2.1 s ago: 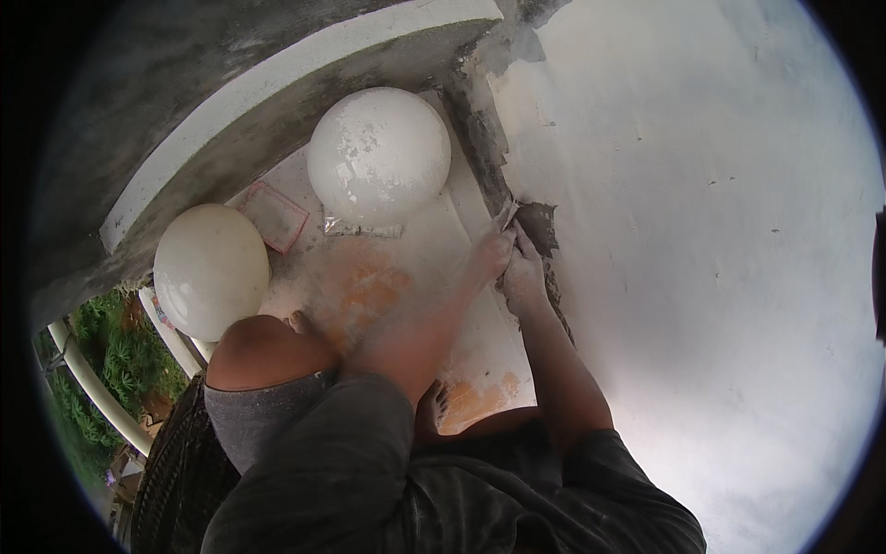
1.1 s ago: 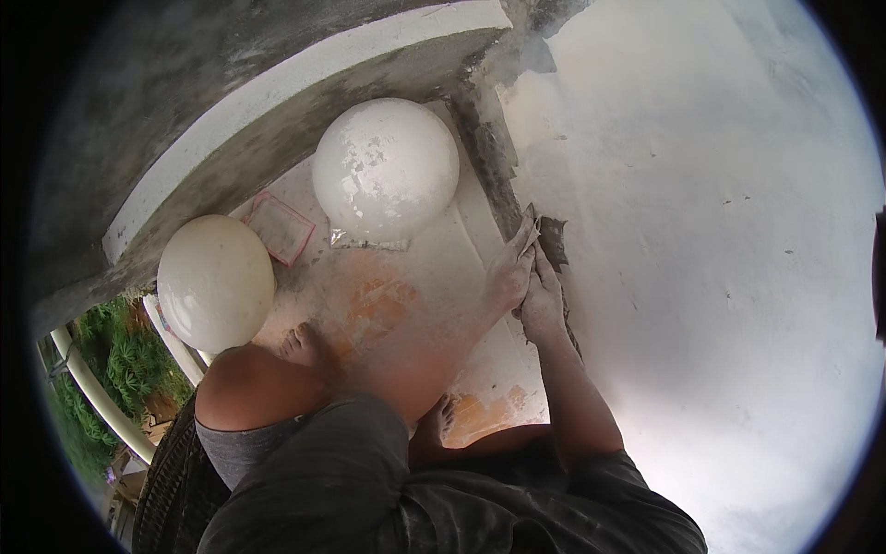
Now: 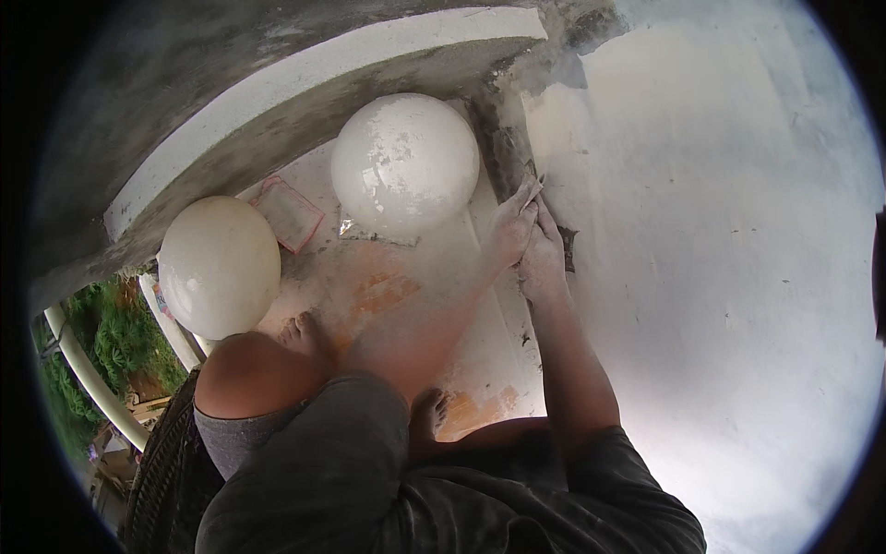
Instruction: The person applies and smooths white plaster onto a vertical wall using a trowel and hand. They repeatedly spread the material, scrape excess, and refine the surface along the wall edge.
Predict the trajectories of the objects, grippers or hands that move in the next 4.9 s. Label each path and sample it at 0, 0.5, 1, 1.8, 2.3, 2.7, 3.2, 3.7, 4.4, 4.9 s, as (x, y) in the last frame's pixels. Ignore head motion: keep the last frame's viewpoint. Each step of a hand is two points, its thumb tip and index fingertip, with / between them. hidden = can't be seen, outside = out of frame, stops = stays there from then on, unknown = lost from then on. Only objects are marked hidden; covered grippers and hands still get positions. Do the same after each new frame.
metal putty knife: (530, 188) (543, 185) (529, 130) (526, 114) (542, 118) (534, 120) (596, 188) (593, 179) (579, 173) (567, 201)
folded piece of sandpaper: (532, 194) (547, 195) (532, 134) (537, 111) (559, 122) (542, 115) (618, 204) (595, 186) (590, 184) (579, 208)
left hand: (535, 211)/(538, 190) (535, 196)/(540, 170) (538, 163)/(539, 140) (542, 150)/(549, 129) (552, 144)/(558, 120) (550, 152)/(559, 146) (599, 211)/(609, 173) (597, 206)/(597, 171) (576, 183)/(574, 149) (585, 244)/(578, 220)
right hand: (531, 223)/(531, 203) (537, 202)/(540, 184) (530, 171)/(525, 156) (518, 143)/(517, 132) (530, 137)/(534, 130) (520, 151)/(522, 140) (581, 218)/(590, 199) (575, 221)/(585, 199) (567, 196)/(565, 176) (565, 254)/(559, 220)

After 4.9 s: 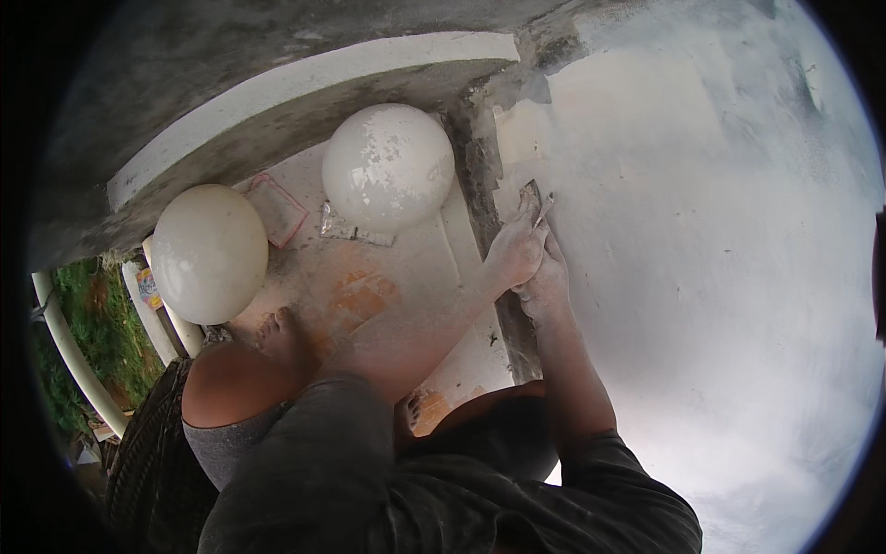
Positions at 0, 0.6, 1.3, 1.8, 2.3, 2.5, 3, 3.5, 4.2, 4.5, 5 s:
metal putty knife: (532, 204) (519, 239) (562, 276) (622, 296) (782, 445) (792, 430) (780, 420) (707, 298) (693, 294) (685, 298) (688, 288)
folded piece of sandpaper: (543, 211) (516, 235) (483, 234) (473, 210) (523, 97) (524, 105) (526, 102) (484, 124) (482, 130) (486, 123) (479, 116)
left hand: (548, 241)/(542, 221) (520, 239)/(524, 229) (481, 226)/(491, 222) (475, 207)/(474, 199) (536, 110)/(514, 86) (541, 113)/(515, 93) (541, 114)/(517, 92) (510, 132)/(490, 117) (506, 132)/(497, 118) (506, 130)/(496, 115) (510, 127)/(504, 114)
right hand: (530, 248)/(525, 220) (514, 263)/(516, 245) (543, 313)/(563, 279) (583, 336)/(616, 303) (749, 436)/(768, 428) (766, 418)/(790, 433) (751, 400)/(781, 415) (694, 330)/(723, 311) (687, 321)/(712, 298) (683, 318)/(704, 293) (680, 317)/(703, 292)

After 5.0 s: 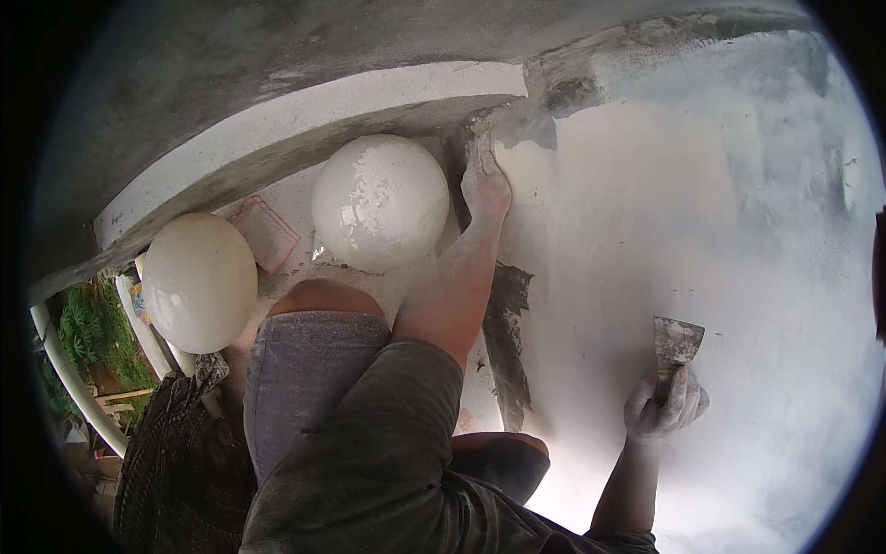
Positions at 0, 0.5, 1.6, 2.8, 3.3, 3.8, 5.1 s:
metal putty knife: (673, 355) (670, 354) (661, 352) (651, 355) (645, 346) (634, 342) (621, 338)
folded piece of sandpaper: (479, 147) (521, 145) (505, 131) (489, 129) (530, 113) (671, 58) (608, 63)
left hand: (511, 161)/(506, 145) (517, 154)/(510, 137) (517, 146)/(515, 126) (511, 140)/(508, 122) (575, 128)/(564, 105) (652, 100)/(641, 65) (638, 104)/(629, 72)
right hand: (661, 379)/(686, 365) (659, 378)/(682, 364) (656, 377)/(676, 360) (654, 377)/(669, 357) (656, 378)/(666, 354) (649, 373)/(658, 350) (638, 371)/(644, 347)

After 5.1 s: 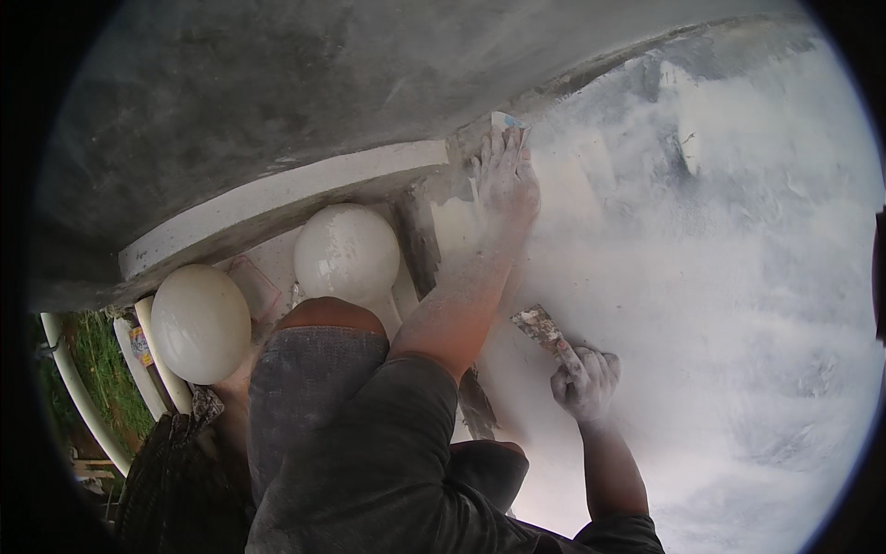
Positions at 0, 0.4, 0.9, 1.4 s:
metal putty knife: (548, 337) (544, 338) (541, 339) (524, 343)
folded piece of sandpaper: (507, 127) (469, 141) (470, 144) (549, 161)
left hand: (532, 155)/(525, 130) (503, 153)/(490, 133) (513, 162)/(500, 143) (529, 182)/(518, 155)
right hand: (573, 363)/(565, 336) (570, 362)/(561, 339) (570, 365)/(560, 341) (558, 367)/(539, 343)

